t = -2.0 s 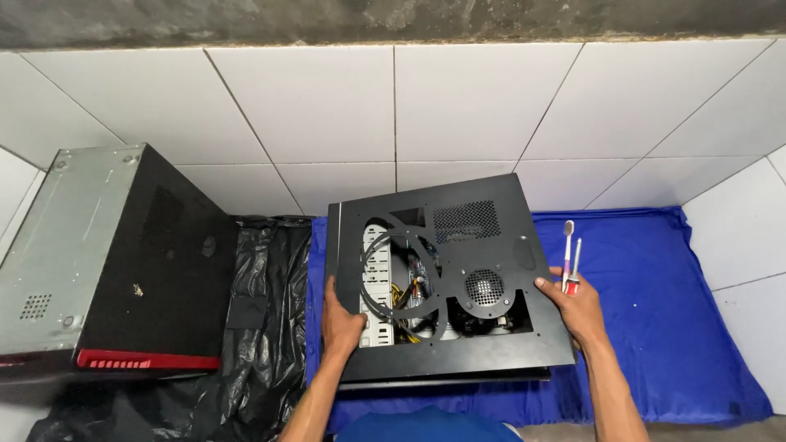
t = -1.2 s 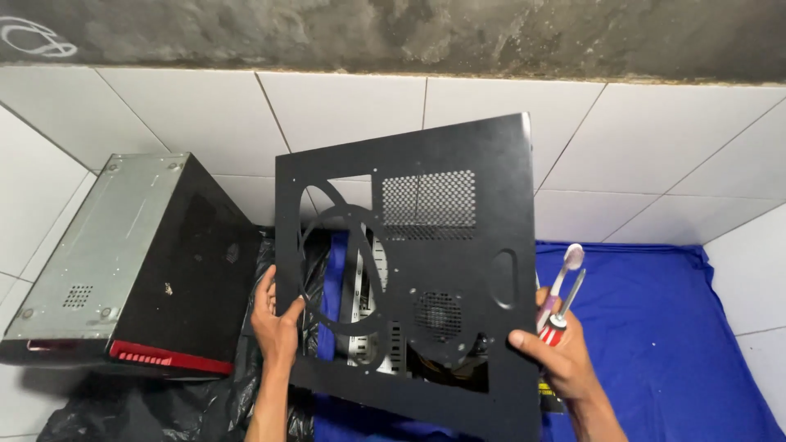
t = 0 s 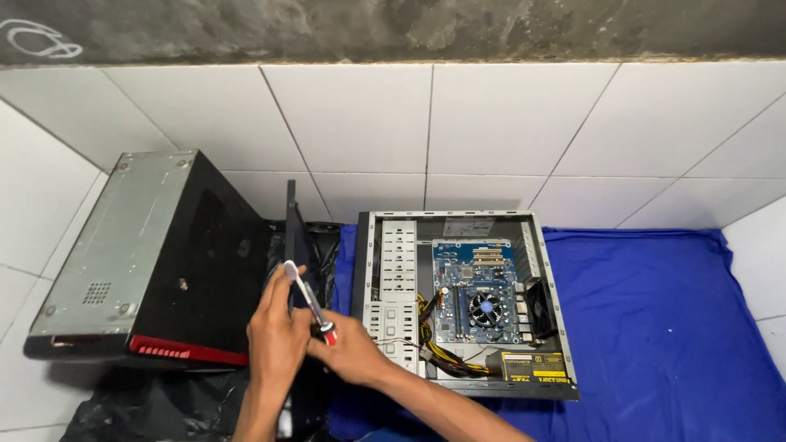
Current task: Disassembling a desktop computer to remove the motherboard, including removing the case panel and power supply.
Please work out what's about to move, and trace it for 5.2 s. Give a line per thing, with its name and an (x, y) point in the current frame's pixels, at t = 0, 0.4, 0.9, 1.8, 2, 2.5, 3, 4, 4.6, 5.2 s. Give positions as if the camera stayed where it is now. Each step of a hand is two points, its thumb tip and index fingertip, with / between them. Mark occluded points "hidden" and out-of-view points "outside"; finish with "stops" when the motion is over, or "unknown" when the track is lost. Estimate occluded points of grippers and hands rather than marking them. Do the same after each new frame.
black case side panel: (298, 276) (248, 272) (239, 276) (231, 278) stops
white and purple toothbrush: (306, 292) (439, 293) (577, 324) (556, 301) (559, 302) (546, 297) (548, 302) (554, 299) (552, 296) (587, 323)
screwdriver with red striped handle: (325, 328) (451, 320) (578, 352) (567, 320) (571, 322) (560, 316) (561, 322) (567, 318) (565, 314) (591, 345)
left hand: (296, 314)/(294, 269) (196, 279)/(199, 251) (180, 267)/(191, 236) (376, 312)/(352, 294) (377, 309)/(354, 291) (377, 309)/(352, 294) (371, 312)/(345, 296) (374, 309)/(353, 297) (375, 306)/(352, 289) (412, 339)/(387, 316)
right hand: (304, 345)/(307, 338) (427, 323)/(424, 317) (555, 351)/(551, 341) (555, 321)/(563, 330) (557, 318)/(569, 332) (549, 323)/(565, 319) (544, 327)/(559, 330) (546, 322)/(564, 327) (547, 319)/(564, 324) (582, 334)/(576, 342)

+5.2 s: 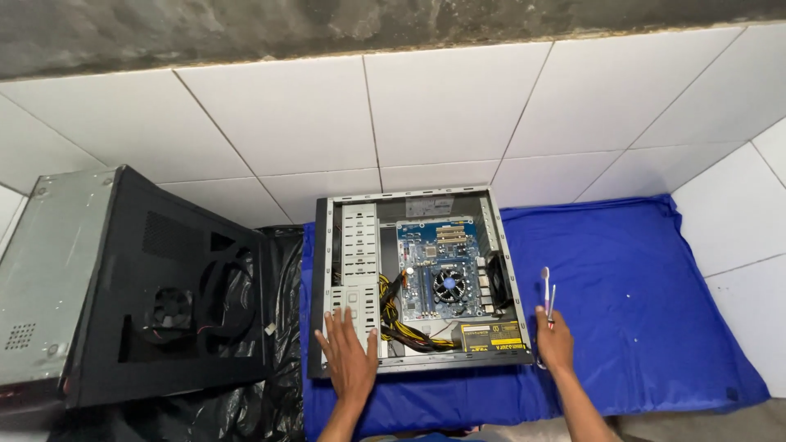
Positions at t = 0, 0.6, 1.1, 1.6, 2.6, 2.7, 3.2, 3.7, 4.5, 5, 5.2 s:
white and purple toothbrush: (547, 298) (531, 283) (517, 269) (395, 289) (450, 311) (455, 311) (466, 313) (474, 315) stops
screwdriver with red striped handle: (551, 319) (537, 310) (523, 301) (493, 307) (566, 345) (571, 346) (578, 348) (589, 355) (587, 357) (581, 357) (579, 357)
left hand: (373, 331)/(346, 310) (377, 335)/(365, 317) (404, 319)/(398, 305) (399, 307)/(406, 305) (462, 343)/(446, 339) (467, 346)/(452, 339) (478, 340)/(463, 342) (502, 353)/(468, 341) stops
right hand: (541, 309)/(538, 318) (527, 329)/(524, 326) (509, 299)/(508, 279) (486, 313)/(494, 284) (570, 357)/(567, 338) (578, 362)/(572, 342) (592, 365)/(578, 343) (606, 369)/(588, 350) (604, 371)/(586, 352) (599, 373)/(582, 351) (596, 373)/(580, 350)

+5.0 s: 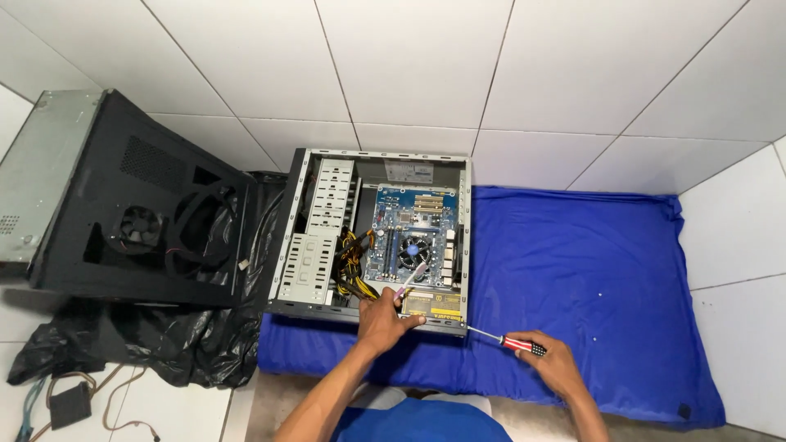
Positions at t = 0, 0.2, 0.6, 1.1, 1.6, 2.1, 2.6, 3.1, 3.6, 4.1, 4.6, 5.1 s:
white and purple toothbrush: (409, 284) (408, 285) (408, 286) (407, 285) (405, 283) (403, 281) (394, 267) (397, 265) (401, 267) stops
screwdriver with red striped handle: (508, 341) (508, 341) (510, 335) (509, 332) (508, 330) (507, 337) (509, 340) (508, 338) (507, 336) (509, 332) (509, 335) (519, 329)
left hand: (425, 321)/(398, 306) (423, 321)/(398, 308) (423, 323)/(397, 307) (423, 321)/(397, 305) (421, 320)/(395, 305) (419, 316)/(394, 304) (416, 305)/(388, 294) (415, 304)/(389, 294) stops
right hand: (521, 359)/(511, 336) (520, 358)/(510, 335) (519, 346)/(512, 322) (511, 329)/(512, 327) (513, 330)/(518, 322) (513, 335)/(511, 331) (525, 326)/(518, 339) (517, 343)/(518, 328) (523, 323)/(521, 316) (517, 320)/(515, 322) (522, 326)/(515, 328) (531, 334)/(528, 327)

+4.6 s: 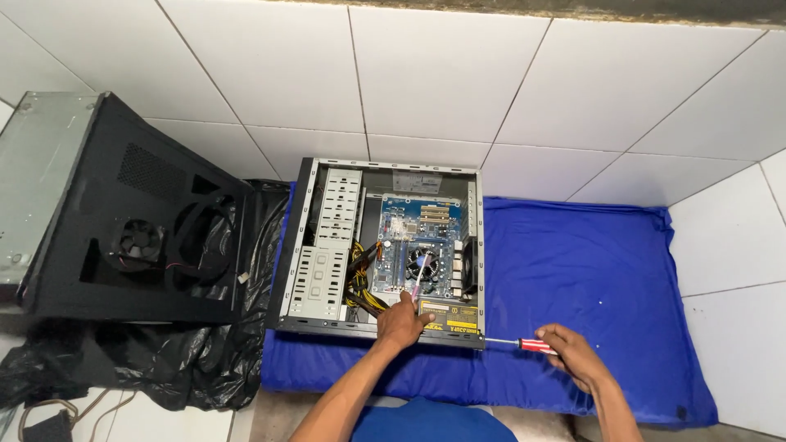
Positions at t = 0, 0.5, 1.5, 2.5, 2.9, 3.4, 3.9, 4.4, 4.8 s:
white and purple toothbrush: (419, 279) (421, 280) (408, 269) (409, 278) (404, 275) (385, 271) (360, 260) (388, 247) (393, 245)
screwdriver with red striped handle: (524, 344) (532, 336) (509, 359) stops
black power supply with cables: (448, 317) (448, 317) (448, 317) (446, 315) (432, 311) (415, 309) (392, 289) (399, 283) (404, 281)
left hand: (433, 315)/(410, 307) (434, 315)/(413, 307) (421, 306)/(403, 304) (423, 308)/(403, 304) (416, 305)/(394, 302) (398, 302)/(380, 297) (388, 289)/(365, 285) (401, 297)/(385, 272) (400, 299)/(386, 268)
right hand: (542, 335)/(534, 337) (548, 342)/(545, 336) (501, 346)/(495, 327) (468, 336)/(469, 317) (445, 314)/(461, 292) (442, 307)/(450, 293) (403, 300)/(401, 274) (402, 294)/(400, 272) (404, 298)/(407, 267)

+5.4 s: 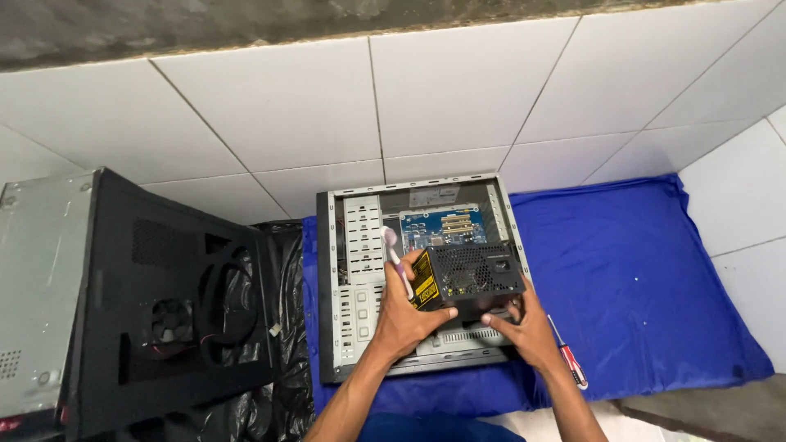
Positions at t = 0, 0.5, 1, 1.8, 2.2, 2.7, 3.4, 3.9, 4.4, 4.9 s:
white and purple toothbrush: (398, 262) (316, 261) (193, 282) (265, 294) (275, 286) (275, 282) (278, 282) (277, 284) (282, 284) (286, 282)
black power supply with cables: (467, 280) (443, 264) (357, 265) (340, 300) (344, 306) (344, 302) (346, 302) (346, 303) (350, 301) (354, 298)
left hand: (451, 315)/(416, 274) (421, 316)/(353, 280) (322, 299)/(257, 287) (293, 301)/(303, 293) (306, 304)/(311, 296) (308, 299)/(314, 289) (309, 297)/(312, 295) (310, 297)/(311, 299) (315, 297)/(313, 299) (317, 295)/(314, 297)
right hand: (485, 322)/(512, 270) (440, 314)/(444, 297) (415, 308)/(412, 291) (423, 283)/(419, 275) (405, 274)/(412, 267) (406, 259)/(405, 275) (405, 272)/(404, 278) (403, 272)/(402, 276) (402, 270)/(407, 272) (405, 262)/(406, 261)

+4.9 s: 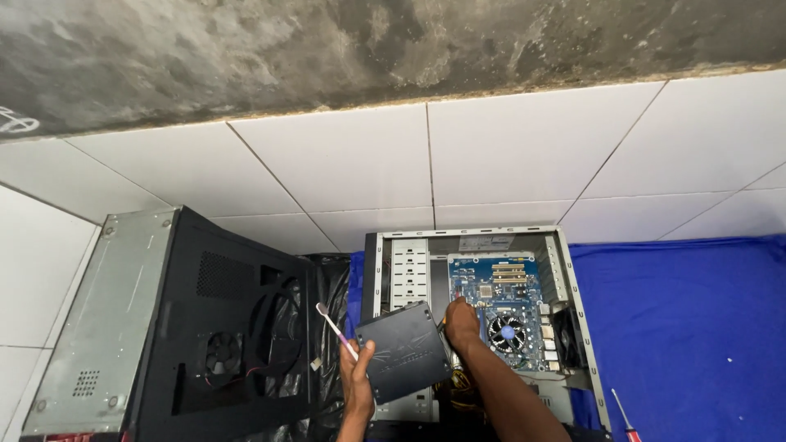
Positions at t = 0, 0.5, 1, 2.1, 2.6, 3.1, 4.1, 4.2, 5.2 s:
white and purple toothbrush: (338, 331) (335, 332) (337, 333) (335, 339) (347, 310) (502, 349) (436, 387) (438, 385) (474, 389)
black power supply with cables: (403, 352) (399, 353) (400, 352) (402, 357) (442, 338) (627, 389) (675, 289) (667, 282) (624, 321)
left hand: (367, 348)/(364, 349) (366, 348)/(363, 346) (368, 349)/(365, 347) (366, 349)/(363, 356) (378, 333)/(402, 319) (509, 357)/(533, 335) (451, 402)/(458, 414) (453, 402)/(460, 414) (477, 390)/(498, 376)
right hand: (456, 314)/(457, 314) (452, 320)/(457, 317) (454, 308)/(445, 330) (444, 343)/(453, 324) (510, 377)/(490, 362) outside/(692, 421) (699, 292)/(699, 279) (685, 293)/(682, 278) (599, 388)/(599, 371)

